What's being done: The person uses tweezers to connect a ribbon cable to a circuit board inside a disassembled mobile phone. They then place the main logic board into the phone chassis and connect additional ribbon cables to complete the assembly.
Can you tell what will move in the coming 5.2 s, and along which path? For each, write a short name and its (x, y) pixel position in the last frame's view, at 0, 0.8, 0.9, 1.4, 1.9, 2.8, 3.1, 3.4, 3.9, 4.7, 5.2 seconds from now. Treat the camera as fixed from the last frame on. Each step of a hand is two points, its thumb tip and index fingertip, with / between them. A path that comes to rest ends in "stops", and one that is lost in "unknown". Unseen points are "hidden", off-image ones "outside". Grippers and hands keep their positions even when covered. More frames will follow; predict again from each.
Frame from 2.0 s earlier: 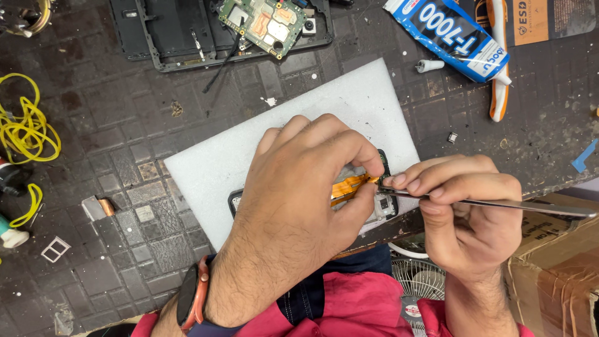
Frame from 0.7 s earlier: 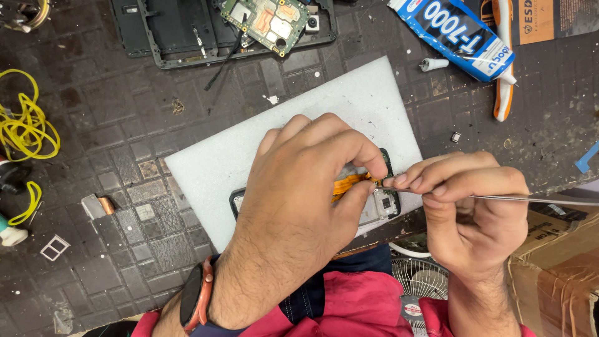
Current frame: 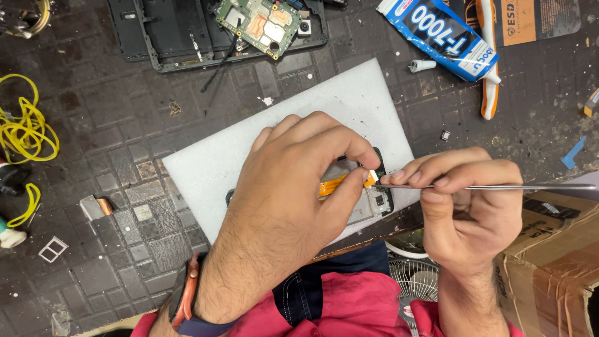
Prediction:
metal tweezers: (491, 187) (501, 182) (513, 166) (518, 150) (487, 144) (502, 155) (550, 180) (426, 232) (387, 210) (396, 201) (568, 98)
phone display chassis: (358, 204) (336, 200) (337, 203) (330, 213) (323, 220) (329, 211) (315, 222) (317, 221) (311, 221) (333, 209) (335, 214)
orange ribbon cable: (333, 185) (338, 193) (341, 197) (341, 197) (341, 197) (341, 190) (333, 203) (333, 203) (335, 198) (343, 197) (348, 196)
left hand: (365, 177)/(367, 166) (374, 203)/(369, 169) (375, 217)/(371, 171) (351, 256)/(334, 146) (344, 256)/(325, 170) (347, 261)/(338, 176) (350, 265)/(323, 169) (344, 252)/(327, 172) (341, 248)/(338, 174) (335, 245)/(354, 162) (353, 251)/(362, 171)
right hand: (424, 180)/(447, 175) (444, 182)/(459, 180) (469, 170)/(477, 171) (459, 154)/(477, 144) (443, 152)/(451, 135) (469, 158)/(466, 143) (500, 184)/(489, 172) (409, 200)/(397, 190) (384, 194)/(381, 195) (387, 188)/(383, 176) (554, 113)/(567, 102)

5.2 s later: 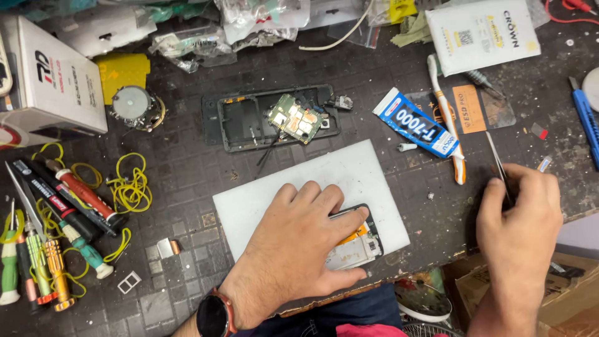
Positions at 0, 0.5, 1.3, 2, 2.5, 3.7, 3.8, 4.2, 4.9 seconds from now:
phone display chassis: (344, 249) (343, 247) (343, 252) (344, 249) (343, 251) (355, 246) stops
black and silver loudspeaker module: (343, 102) (343, 102) (340, 101) (340, 107) hidden (367, 74) (374, 67) (391, 205) (380, 248)
left hand: (360, 279)/(361, 216) (361, 285)/(361, 215) (365, 288)/(359, 218) (362, 281)/(358, 215) (360, 280)/(359, 216) (357, 246)/(359, 214) (356, 244)/(359, 213) (351, 240)/(358, 209) (352, 241)/(357, 209)
right hand: (499, 180)/(506, 172) (483, 120)/(504, 95) (349, 96)/(350, 88) (367, 80)/(368, 83) (327, 105)/(315, 93) (382, 73)/(385, 67) (382, 72)/(389, 66) (389, 221)/(406, 215) (378, 258)/(392, 248)

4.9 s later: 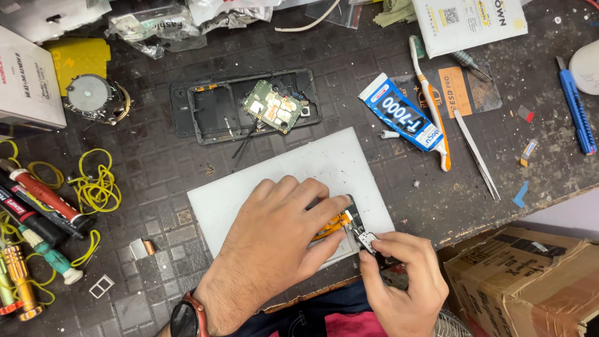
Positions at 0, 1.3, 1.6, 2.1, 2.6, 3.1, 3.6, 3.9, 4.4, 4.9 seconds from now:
orange ribbon cable: (329, 227) (331, 225) (330, 224) (339, 223) (340, 221) (337, 222) (336, 218) (330, 211) (324, 216) (325, 217)
black and silver loudspeaker module: (368, 242) (357, 237) (354, 236) (357, 231) (357, 229) (356, 230) stops
left hand: (339, 237)/(343, 202) (338, 235)/(343, 203) (337, 234)/(342, 202) (341, 233)/(345, 211) (338, 236)/(347, 208) (332, 248)/(338, 220) (327, 239)/(328, 227) (327, 241)/(340, 224) (333, 237)/(338, 225) (328, 242)/(337, 226)
right hand: (365, 250)/(380, 240) (360, 249)/(364, 228) (359, 249)/(361, 226) (343, 268)/(349, 233) (350, 278)/(358, 247) (361, 269)/(359, 249) (348, 261)/(350, 227) (348, 260)/(353, 226) (370, 259)/(357, 222) (377, 255)/(356, 224)

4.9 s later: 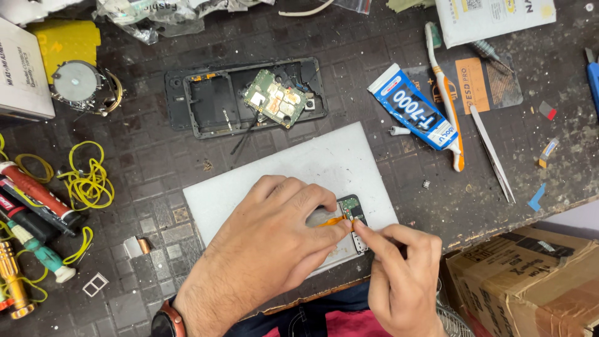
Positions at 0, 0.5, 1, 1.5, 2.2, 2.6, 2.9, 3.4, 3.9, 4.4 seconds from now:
phone display chassis: (339, 243) (339, 243) (338, 242) (329, 243) (328, 246) (325, 244) stops
left hand: (333, 246)/(343, 229) (332, 246)/(344, 227) (335, 259)/(342, 229) (329, 283)/(345, 213) (330, 276)/(344, 207) (330, 274)/(341, 203) (329, 276)/(339, 205) (328, 272)/(331, 213) (329, 275)/(333, 217) (324, 281)/(340, 200)
right hand: (382, 255)/(362, 224) (378, 251)/(362, 223) (380, 255)/(362, 220) (380, 264)/(362, 227) (374, 261)/(361, 224) (381, 252)/(377, 225) (380, 232)/(375, 209) (375, 229)/(364, 218) (375, 229)/(363, 216) (395, 213)/(382, 205)

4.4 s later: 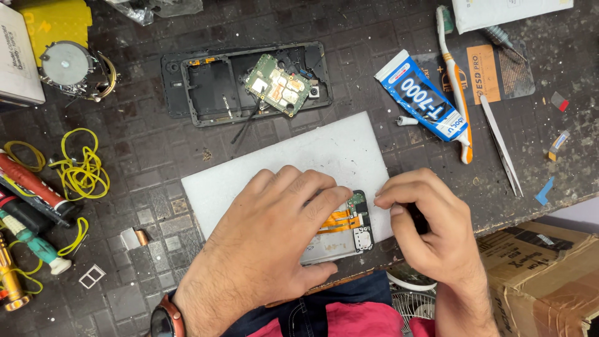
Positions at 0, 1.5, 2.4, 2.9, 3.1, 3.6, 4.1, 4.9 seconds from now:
phone display chassis: (323, 239) (324, 229) (334, 225) (311, 231) (306, 233) (306, 226) stops
left hand: (326, 275)/(344, 193) (337, 268)/(340, 191) (326, 241)/(318, 226) (294, 258)/(290, 233) (294, 263)/(276, 237) (291, 290)/(242, 212) (288, 289)/(244, 227) (284, 276)/(251, 224)

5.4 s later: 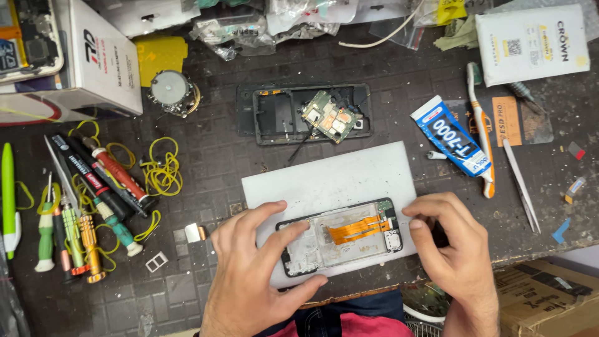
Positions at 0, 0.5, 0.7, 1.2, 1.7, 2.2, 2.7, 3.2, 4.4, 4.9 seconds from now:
phone display chassis: (339, 237) (339, 235) (339, 235) (339, 235) (339, 235) (339, 235) (339, 235) (339, 235) (339, 235) (360, 240)
tiny square metal phone component: hidden (461, 207) (461, 207) (410, 227) (357, 249) (301, 272) (288, 257) (283, 255) hidden hidden
white foam pad: (332, 213) (332, 213) (332, 213) (332, 213) (332, 213) (332, 213) (332, 213) (332, 213) (332, 213) (355, 216)
left hand: (319, 281)/(300, 229) (193, 267)/(178, 283) (205, 256)/(192, 273) (228, 246)/(215, 261) (266, 246)/(262, 239) (254, 249)/(259, 233) (252, 251)/(263, 231) (252, 249)/(264, 229) (254, 239)/(259, 214) (282, 248)/(282, 229)
right hand: (415, 219)/(412, 209) (490, 236)/(515, 227) (449, 251)/(490, 223) (456, 210)/(465, 209) (384, 280)/(385, 275) (318, 288)/(310, 273) (297, 263)/(295, 252) (288, 262)/(289, 250) (358, 267)/(368, 191) (394, 269)/(391, 205)

